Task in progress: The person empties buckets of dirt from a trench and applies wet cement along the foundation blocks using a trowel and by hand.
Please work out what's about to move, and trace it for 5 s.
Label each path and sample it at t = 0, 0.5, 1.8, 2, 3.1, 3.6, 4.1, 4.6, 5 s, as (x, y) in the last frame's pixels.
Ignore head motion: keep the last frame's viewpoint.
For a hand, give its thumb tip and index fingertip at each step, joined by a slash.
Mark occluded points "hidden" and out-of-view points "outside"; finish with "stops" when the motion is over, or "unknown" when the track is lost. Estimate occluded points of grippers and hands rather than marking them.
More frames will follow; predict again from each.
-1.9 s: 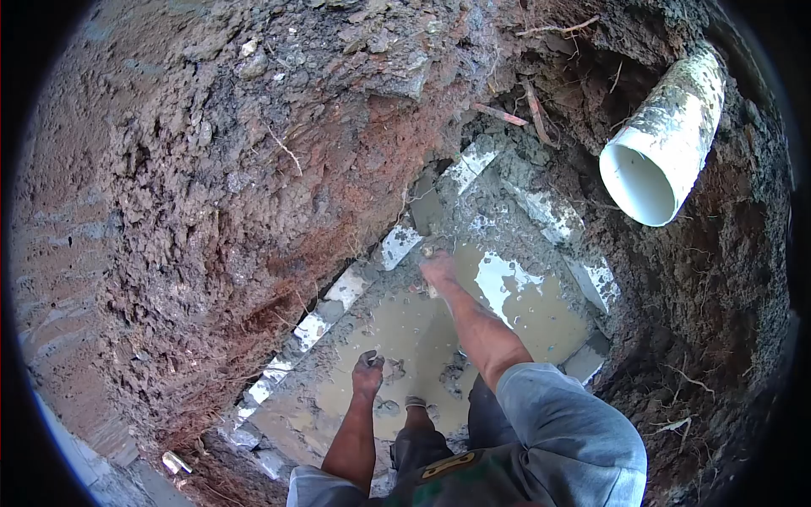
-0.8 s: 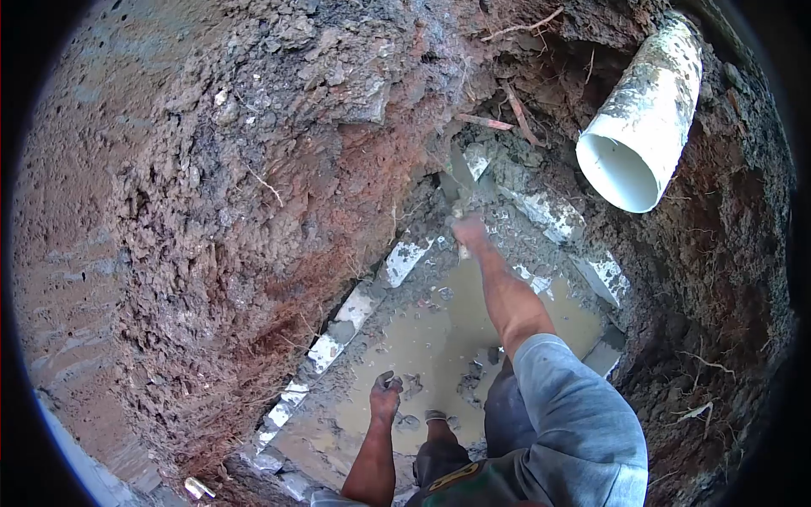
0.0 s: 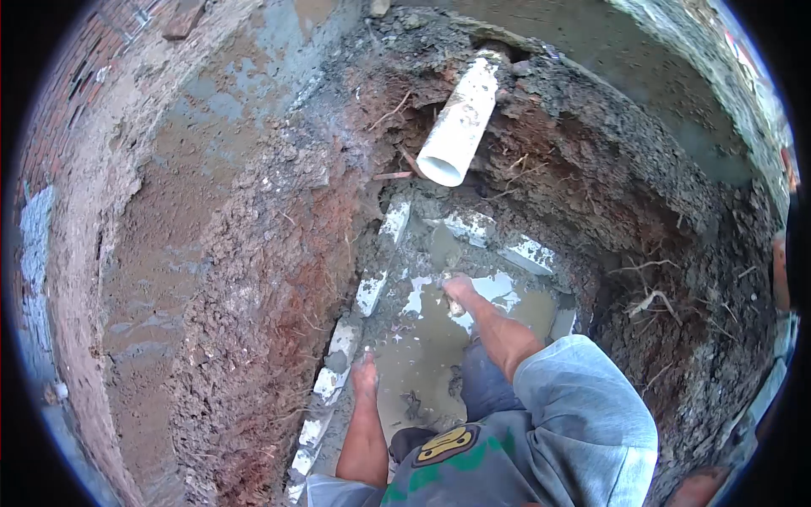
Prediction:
metal trowel with wooden handle: (446, 257) (647, 420) (672, 472) (667, 468) outside (579, 404) (573, 318) (576, 321) (632, 239)
orange bucket of dirt with yellow handle: hidden hidden hidden hidden (695, 427) (549, 340) (499, 332) (516, 326) (501, 324)
left hand: (370, 353)/(365, 363) (420, 403)/(413, 384) unknown
right hand: (444, 291)/(444, 292) (603, 430)/(604, 429) (626, 481)/(631, 475) (623, 477)/(626, 474) (625, 485)/(625, 472) (569, 392)/(565, 391) (570, 345)/(568, 348) (569, 346)/(569, 346) (626, 290)/(632, 284)

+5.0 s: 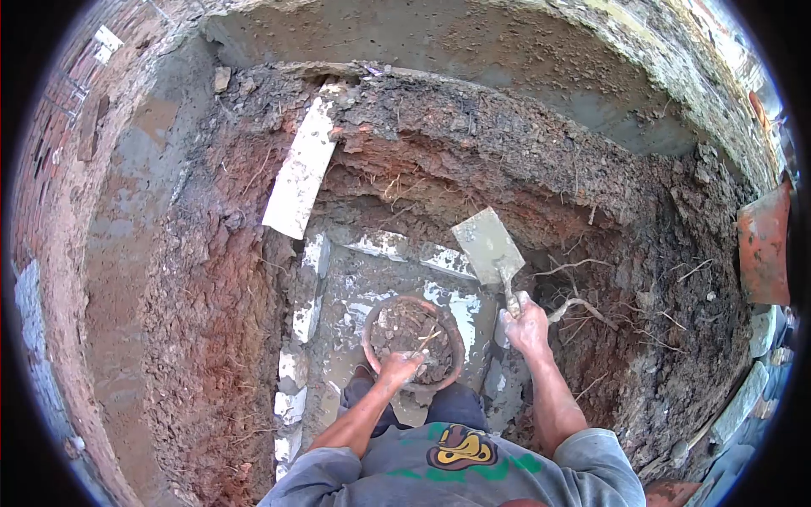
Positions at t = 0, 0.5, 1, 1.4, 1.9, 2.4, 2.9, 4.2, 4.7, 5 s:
metal trowel with wooden handle: (497, 260) (307, 101) (300, 110) (294, 118) stops
orange bucket of dirt with yellow handle: (412, 341) (356, 333) (372, 325) (396, 353) (419, 348) (326, 277) (325, 276) (317, 257) (351, 316) (320, 327)
left hand: (425, 356)/(418, 358) (382, 352)/(375, 355) (390, 342)/(388, 350) (363, 385)/(360, 384) (405, 376)/(386, 382) (315, 277)/(311, 282) (325, 282)/(322, 287) (317, 269)/(314, 278) (339, 327)/(338, 341) (341, 343)/(340, 354)
right hand: (505, 313)/(516, 304) (336, 97)/(340, 87) (459, 340)/(455, 350) (436, 346)/(429, 348) (441, 350)/(435, 352) (344, 261)/(343, 265) (351, 275)/(349, 278) (346, 258)/(346, 261) (409, 294)/(409, 298) (316, 247)/(321, 235)

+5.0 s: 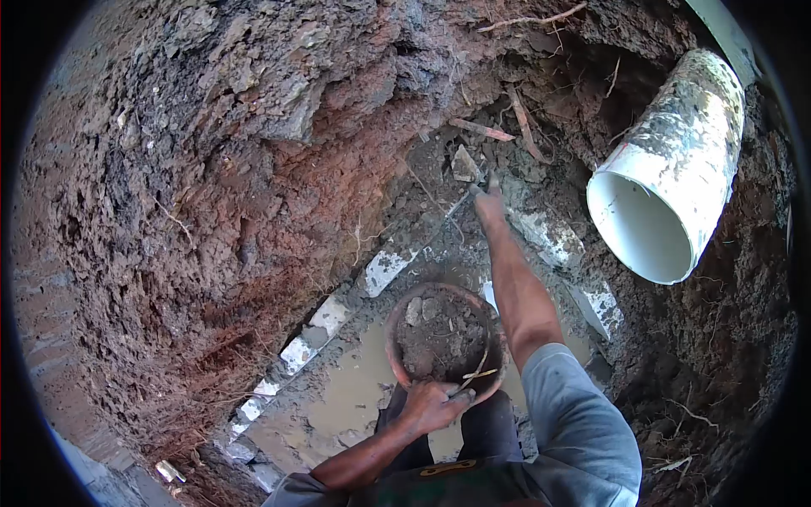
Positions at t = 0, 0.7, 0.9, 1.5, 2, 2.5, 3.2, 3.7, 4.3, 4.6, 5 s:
orange bucket of dirt with yellow handle: (444, 342) (424, 298) (430, 302) (436, 321) (423, 331) (445, 336) (538, 415) (385, 314) (432, 338) (450, 357) (334, 315)
left hand: (473, 395)/(454, 401) (439, 356)/(431, 358) (445, 356)/(439, 356) (463, 365)/(450, 370) (452, 364)/(440, 366) (468, 374)/(456, 375) (565, 455)/(540, 455) (383, 327)/(383, 336) (482, 393)/(471, 402) (428, 388)/(420, 392) (337, 323)/(341, 334)
right hand: (473, 189)/(487, 176) (452, 161)/(462, 142) (460, 162)/(471, 151) (443, 197)/(455, 186) (405, 232)/(418, 217) (474, 261)/(473, 252) (576, 422)/(576, 411) (440, 339)/(441, 335) (511, 353)/(509, 352) (497, 378)/(499, 370) (376, 317)/(384, 314)

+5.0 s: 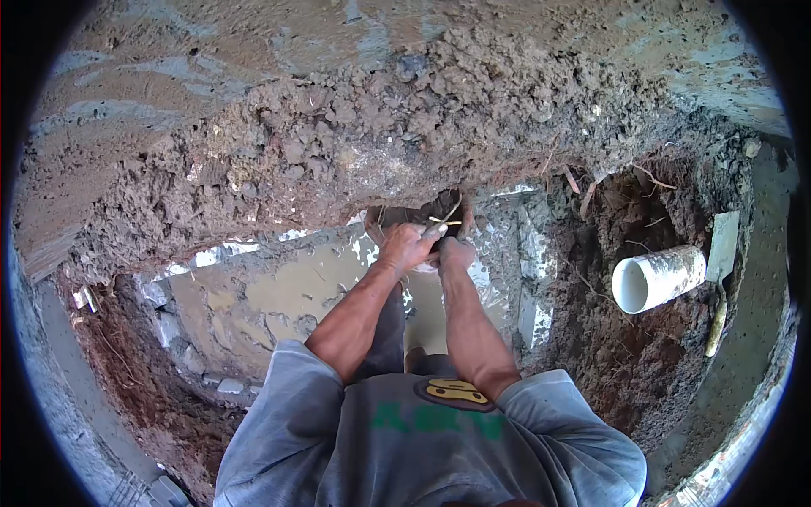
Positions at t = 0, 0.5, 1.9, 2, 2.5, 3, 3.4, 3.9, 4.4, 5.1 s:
orange bucket of dirt with yellow handle: (422, 222) (442, 256) (429, 243) (431, 245) (435, 239) (440, 249) (480, 322) (476, 354) (418, 293) (410, 274)
left hand: (441, 232)/(426, 240) (460, 283)/(445, 278) (440, 265)/(427, 262) (441, 265)/(429, 260) (440, 251)/(428, 245) (451, 275)/(438, 270) (496, 362)/(482, 350) (478, 377)/(461, 372) (421, 346)/(403, 343) (400, 322)/(389, 320)
right hand: (448, 240)/(448, 241) (461, 292)/(462, 291) (450, 278)/(450, 276) (450, 279)/(450, 277) (452, 268)/(461, 253) (456, 288)/(454, 286) (489, 351)/(489, 349) (509, 352)/(514, 343) (454, 203)/(471, 198) (434, 195)/(430, 195)

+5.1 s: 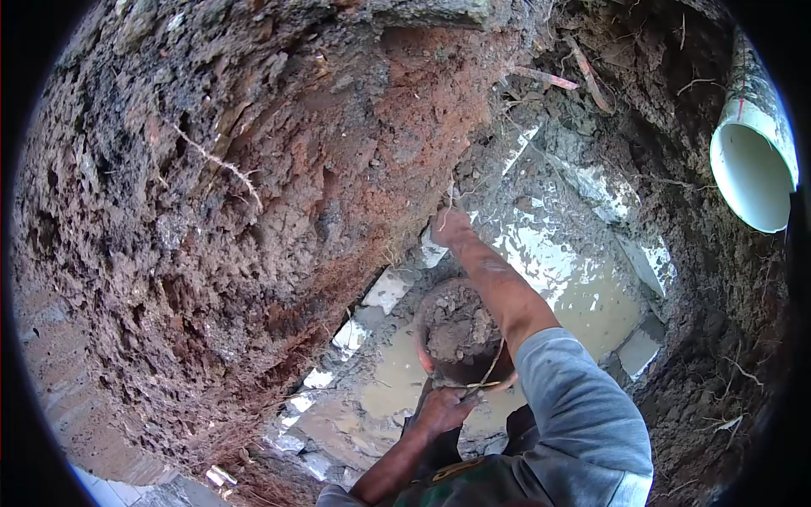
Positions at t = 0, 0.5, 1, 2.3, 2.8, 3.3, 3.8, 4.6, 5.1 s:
orange bucket of dirt with yellow handle: (464, 336) (471, 336) (463, 332) (694, 390) (677, 384) (649, 419) (632, 441) hidden hidden
left hand: (479, 398)/(470, 398) (482, 393)/(477, 389) (477, 386)/(467, 388) (682, 421)/(658, 427) (689, 425)/(674, 417) (640, 464)/(631, 445) (562, 405)/(546, 384) unknown
right hand: (438, 228)/(438, 228) (458, 193)/(458, 172) (468, 178)/(471, 160) (643, 417)/(653, 403) (625, 428)/(629, 422) (626, 460)/(640, 435) outside/(635, 500) unknown

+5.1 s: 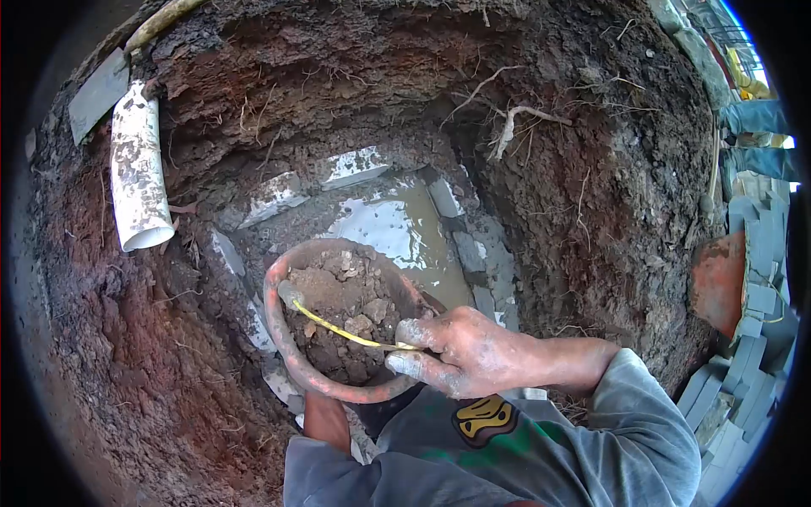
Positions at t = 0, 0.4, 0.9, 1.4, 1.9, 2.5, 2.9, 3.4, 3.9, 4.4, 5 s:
orange bucket of dirt with yellow handle: (348, 319) (439, 170) (447, 146) (429, 155) (393, 199) (456, 145) (455, 142) (434, 158) (426, 156) (411, 182) (360, 247)
right hand: (404, 361)/(404, 352) (470, 179)/(471, 181) (475, 165)/(476, 164) (454, 185)/(460, 187) (404, 266)/(407, 255) (481, 165)/(482, 168) (489, 152)/(492, 163) (460, 183)/(458, 170) (453, 179)/(457, 185) (434, 195)/(437, 205) (432, 187)/(437, 175)

